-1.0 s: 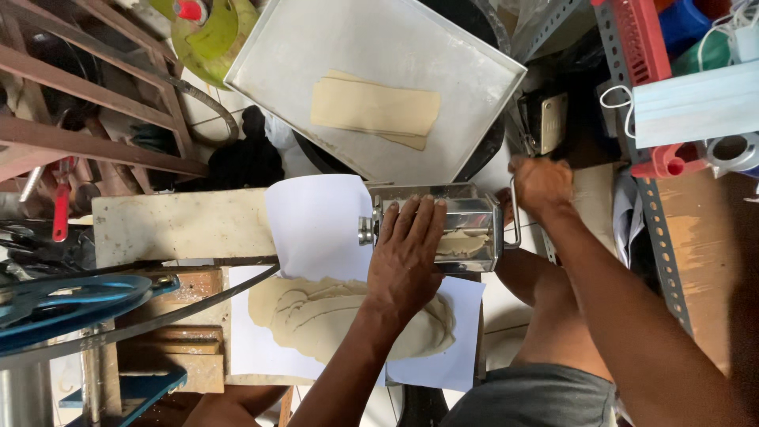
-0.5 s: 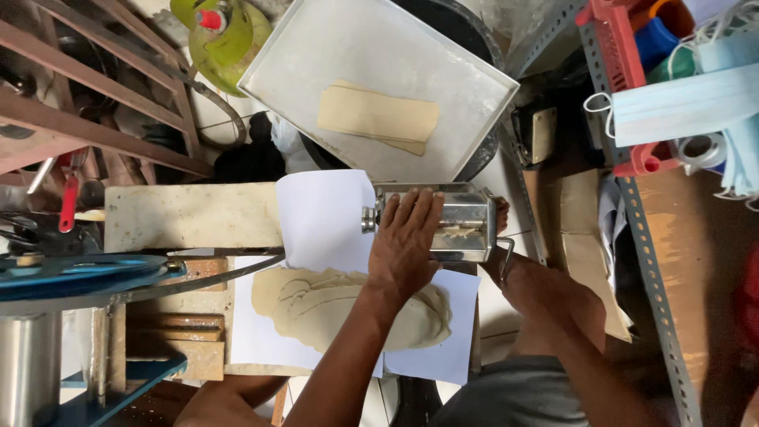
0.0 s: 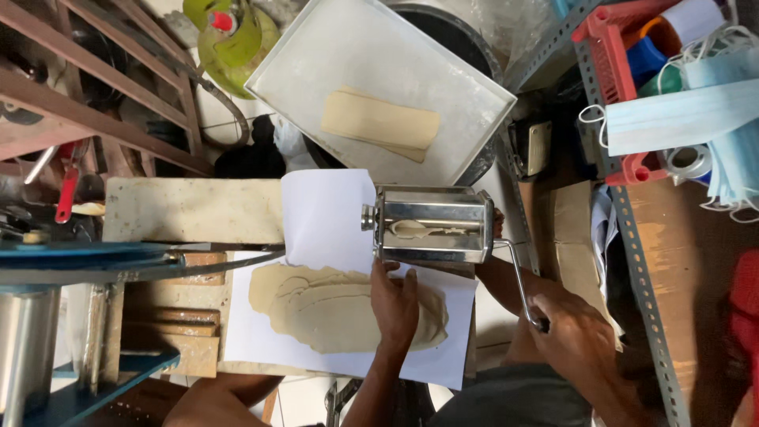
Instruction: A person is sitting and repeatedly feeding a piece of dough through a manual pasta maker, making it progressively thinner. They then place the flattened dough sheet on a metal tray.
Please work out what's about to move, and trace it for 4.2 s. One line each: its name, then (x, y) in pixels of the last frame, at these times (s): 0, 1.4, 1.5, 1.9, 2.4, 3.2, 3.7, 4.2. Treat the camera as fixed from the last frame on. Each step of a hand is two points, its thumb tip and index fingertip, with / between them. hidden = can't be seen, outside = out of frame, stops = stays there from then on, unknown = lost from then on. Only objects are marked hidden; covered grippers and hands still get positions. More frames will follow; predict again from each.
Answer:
beige dough sheet with ragged edges: (415, 231) (431, 302) (432, 335) (429, 328) (389, 398) (404, 407) (401, 412) (402, 414)
pasta maker crank handle: (524, 297) (518, 240) stops
left hand: (410, 270)/(396, 265) (410, 323)/(412, 313) (402, 352)/(425, 335) (357, 344)/(340, 306) (318, 388)/(353, 348) (372, 386)/(392, 388) (373, 399)/(396, 387) (406, 393)/(396, 385)
right hand: (533, 319)/(533, 307) (507, 266)/(524, 236) (512, 298)/(512, 286) (448, 355)/(436, 332) (499, 359)/(451, 343) (435, 376)/(420, 357) (426, 386)/(422, 360) (420, 389)/(414, 400)

